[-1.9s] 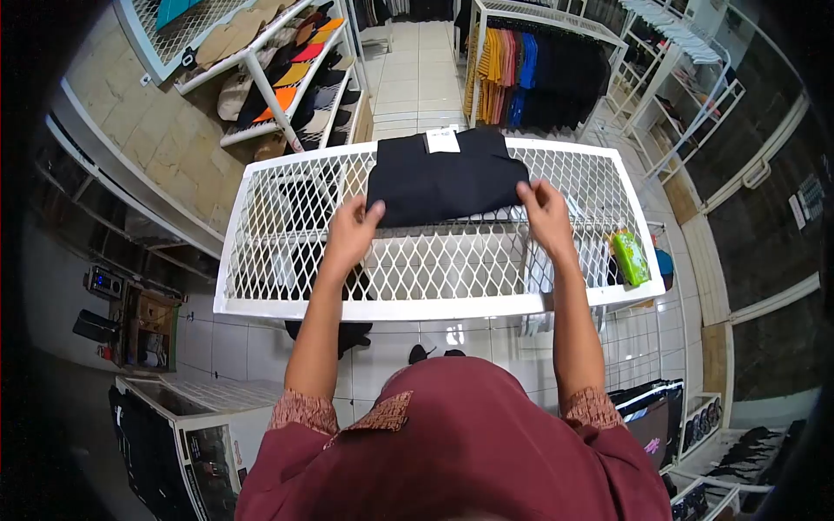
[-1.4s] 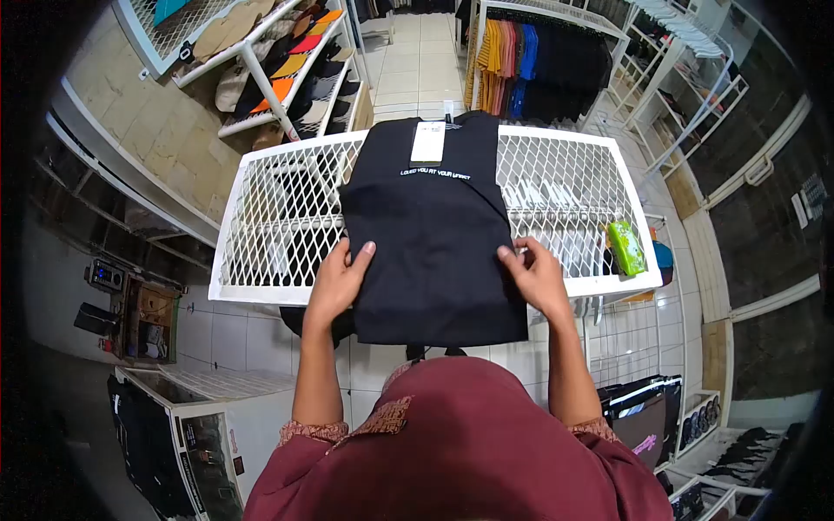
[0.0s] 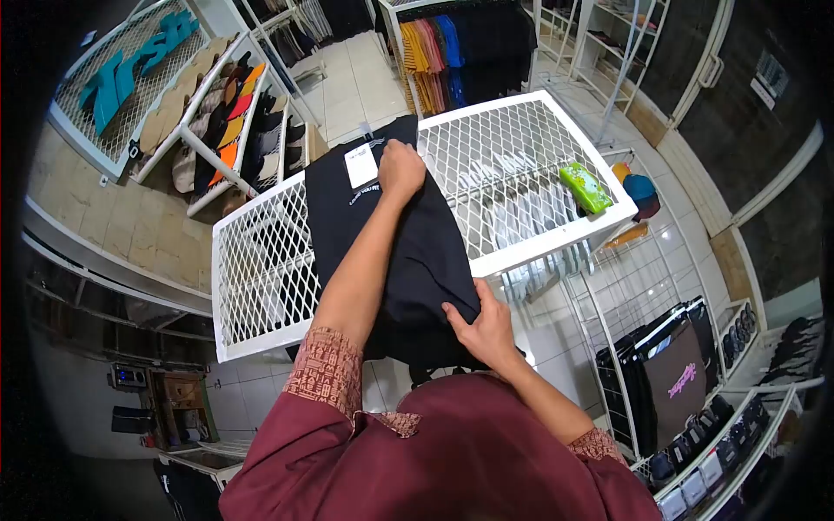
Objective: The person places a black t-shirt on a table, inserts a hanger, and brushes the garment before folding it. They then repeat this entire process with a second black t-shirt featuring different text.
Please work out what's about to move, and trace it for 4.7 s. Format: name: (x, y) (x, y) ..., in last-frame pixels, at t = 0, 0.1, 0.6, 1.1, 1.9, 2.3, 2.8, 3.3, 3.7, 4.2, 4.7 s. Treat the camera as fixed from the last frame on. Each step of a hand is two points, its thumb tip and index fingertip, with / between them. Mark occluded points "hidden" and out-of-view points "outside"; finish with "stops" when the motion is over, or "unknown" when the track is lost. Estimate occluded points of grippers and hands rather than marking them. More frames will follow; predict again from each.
black t-shirt with white lettering: (414, 250) (397, 252) (369, 229) (371, 237) (358, 235) (355, 237) (360, 239) (359, 243) (336, 260) (360, 237) (392, 244)
left hand: (410, 147)/(401, 148) (378, 134)/(376, 142) (330, 163)/(334, 170) (313, 181)/(308, 180) (262, 182)/(251, 182) (300, 318)/(294, 327) (292, 318)/(293, 325) (300, 333)/(296, 340) (303, 336)/(297, 335) (317, 325)/(317, 316) (318, 190)/(314, 192)
right hand: (446, 307)/(464, 284) (432, 308)/(448, 281) (403, 169)/(417, 159) (391, 159)/(399, 160) (443, 77)/(452, 59) (444, 233)/(464, 234) (464, 197)/(461, 204) (448, 215)/(461, 204) (262, 201)/(286, 178) (326, 142)/(332, 139) (353, 157)/(355, 145)

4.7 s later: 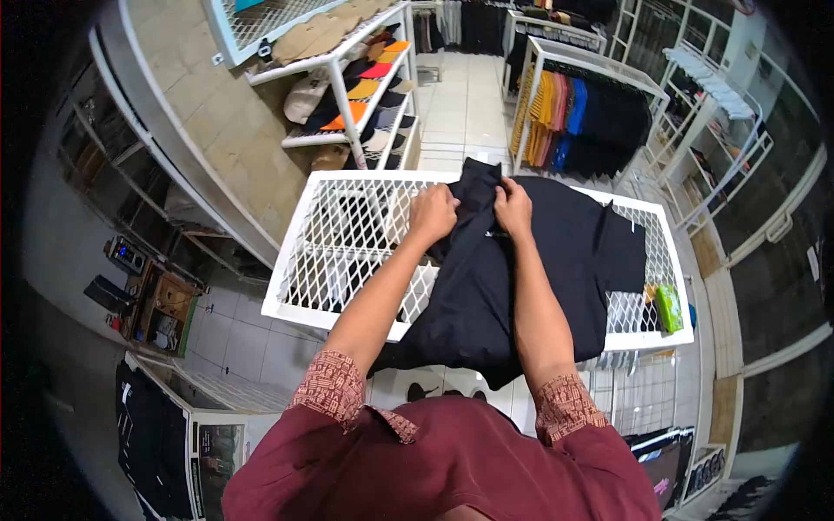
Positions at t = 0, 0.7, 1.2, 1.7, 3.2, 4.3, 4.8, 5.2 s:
black t-shirt with white lettering: (498, 284) (472, 275) (471, 283) (472, 287) (468, 277) (475, 259) (473, 266) (468, 273)
left hand: (455, 200)/(448, 200) (334, 182)/(321, 181) (377, 346)/(368, 354) (368, 351)/(366, 351) (341, 192)/(356, 189) (381, 292)/(380, 280) (341, 288)/(345, 293) (333, 322)/(332, 332)
right hand: (498, 187)/(502, 177) (490, 185)/(497, 186) (575, 318)/(586, 307) (601, 322)/(606, 326) (617, 216)/(627, 194) (595, 289)/(612, 263) (611, 311)/(626, 296) (593, 337)/(614, 315)

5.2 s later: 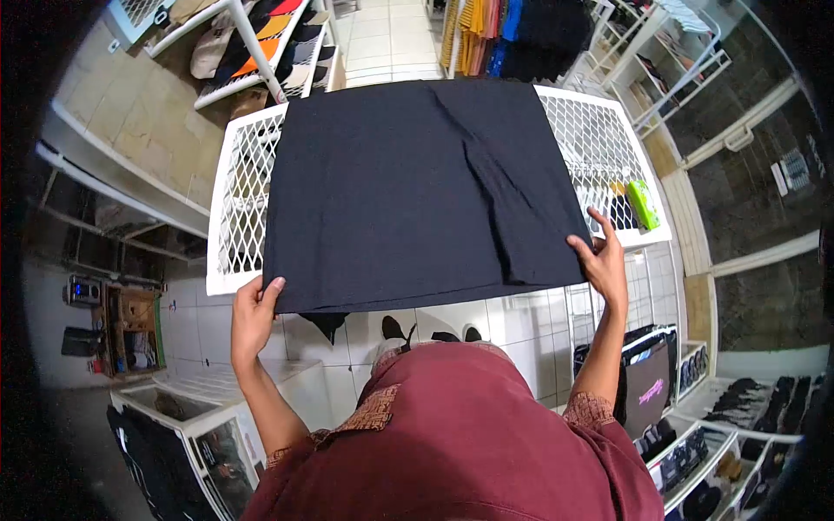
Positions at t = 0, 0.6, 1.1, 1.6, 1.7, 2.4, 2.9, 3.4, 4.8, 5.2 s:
black t-shirt with white lettering: (417, 189) (411, 174) (411, 174) (411, 174) (411, 174) (411, 174) (411, 174) (409, 176) (412, 167) (411, 163)
white hanger with red logo: hidden hidden (539, 269) (544, 255) (544, 267) (482, 343) (486, 322) (440, 320) (527, 271) (475, 237)
left hand: (281, 278)/(283, 289) (470, 320)/(454, 314) (520, 268)/(518, 261) (515, 282)/(519, 270) (507, 288)/(501, 274) (465, 360)/(453, 357) (367, 315)/(350, 304) (329, 293)/(330, 277) (304, 297)/(313, 277) (341, 286)/(341, 264)
right hand: (570, 238)/(588, 212) (579, 286)/(592, 258) (542, 275)/(545, 264) (547, 273)/(547, 261) (550, 279)/(549, 268) (516, 343)/(507, 329) (516, 323)/(520, 313) (477, 324)/(475, 318) (513, 262)/(526, 240) (463, 234)/(469, 214)

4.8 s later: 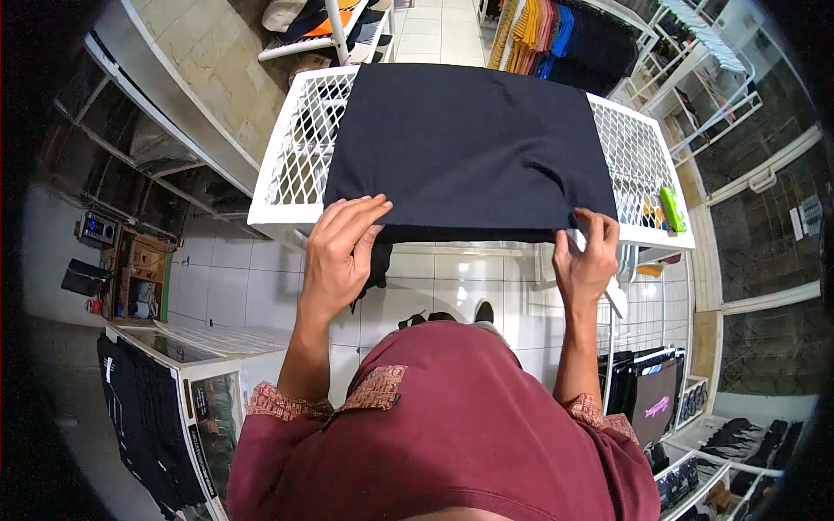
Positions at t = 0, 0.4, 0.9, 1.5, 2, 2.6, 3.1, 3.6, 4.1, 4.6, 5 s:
black t-shirt with white lettering: (469, 146) (467, 143) (468, 144) (473, 154) (475, 151) (472, 154) (474, 152) (470, 152) (466, 161) (460, 177) (461, 152)
white hanger with red logo: (577, 240) (531, 206) hidden hidden hidden hidden hidden hidden hidden hidden hidden
left hand: (371, 222)/(385, 204) (408, 221)/(412, 200) (418, 181)/(416, 165) (417, 180)/(412, 164) (430, 196)/(409, 183) (429, 208)/(406, 128) (406, 233)/(402, 190) (374, 226)/(373, 209) (357, 244)/(352, 243) (378, 263)/(368, 250) (417, 193)/(399, 177)
right hand: (564, 231)/(579, 210) (520, 202)/(529, 183) (595, 222)/(607, 197) (622, 282)/(628, 269) (528, 207)/(541, 204) (522, 212)/(551, 158) (533, 248)/(550, 205) (567, 229)/(564, 224) (570, 239)/(570, 240) (545, 246)/(551, 245) (531, 198)/(545, 195)

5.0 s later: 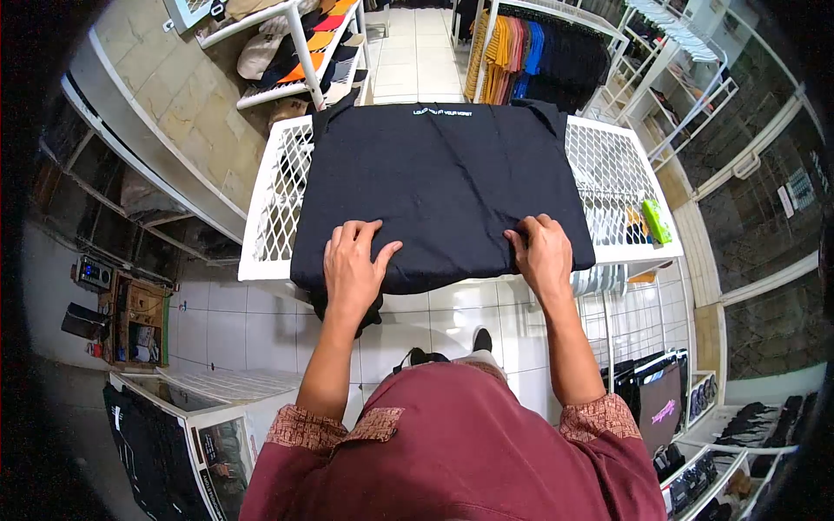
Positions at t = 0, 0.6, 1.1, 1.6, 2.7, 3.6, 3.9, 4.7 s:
black t-shirt with white lettering: (440, 189) (443, 191) (441, 195) (440, 203) (435, 197) (433, 187) (423, 168) (424, 158)
white hanger with red logo: hidden hidden hidden hidden hidden (445, 110) (439, 83) (401, 8)
left hand: (396, 244)/(377, 229) (397, 252)/(361, 183) (356, 284)/(353, 259) (339, 313)/(335, 311) (387, 246)/(331, 190) (437, 236)/(414, 193) (437, 237)/(414, 193) (369, 37)/(353, 29)
right hand: (509, 235)/(523, 229) (506, 242)/(537, 177) (530, 277)/(536, 249) (554, 288)/(556, 289) (515, 231)/(558, 189) (447, 104)/(448, 104) (435, 38)/(435, 39) outside

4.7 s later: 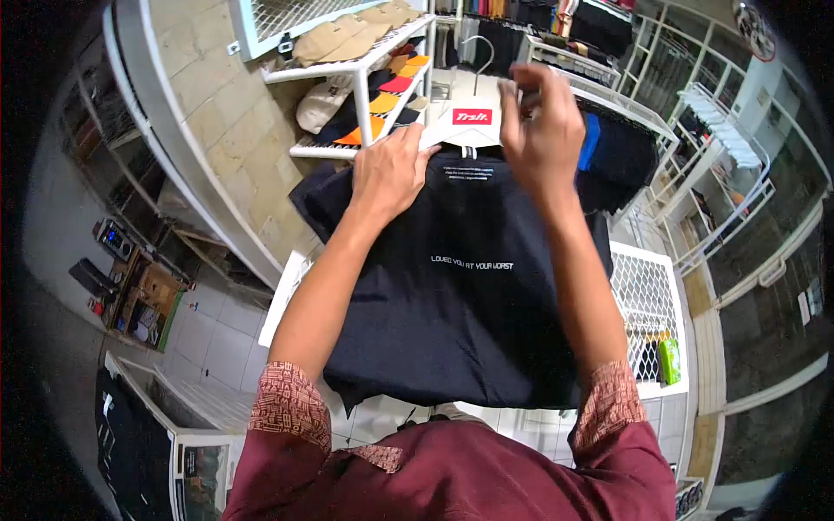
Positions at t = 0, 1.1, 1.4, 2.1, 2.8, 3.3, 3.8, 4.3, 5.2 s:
black t-shirt with white lettering: (463, 293) (371, 326) (373, 332) (397, 322) (401, 324) (399, 327) (402, 332) (406, 327) (364, 395)
white hanger with red logo: (472, 119) (337, 149) (352, 158) (385, 170) (397, 180) (394, 183) (396, 188) (397, 190) (338, 248)
left hand: (433, 146)/(418, 132) (311, 197)/(297, 189) (329, 206)/(314, 203) (367, 223)/(357, 205) (375, 228)/(366, 212) (379, 236)/(372, 220) (385, 239)/(389, 226) (376, 239)/(384, 216) (322, 293)/(317, 258)
right hand: (503, 84)/(514, 76) (338, 204)/(346, 176) (348, 199)/(369, 179) (406, 227)/(409, 222) (415, 232)/(419, 230) (419, 234)/(415, 224) (426, 245)/(431, 226) (418, 238)/(422, 232) (446, 313)/(423, 290)

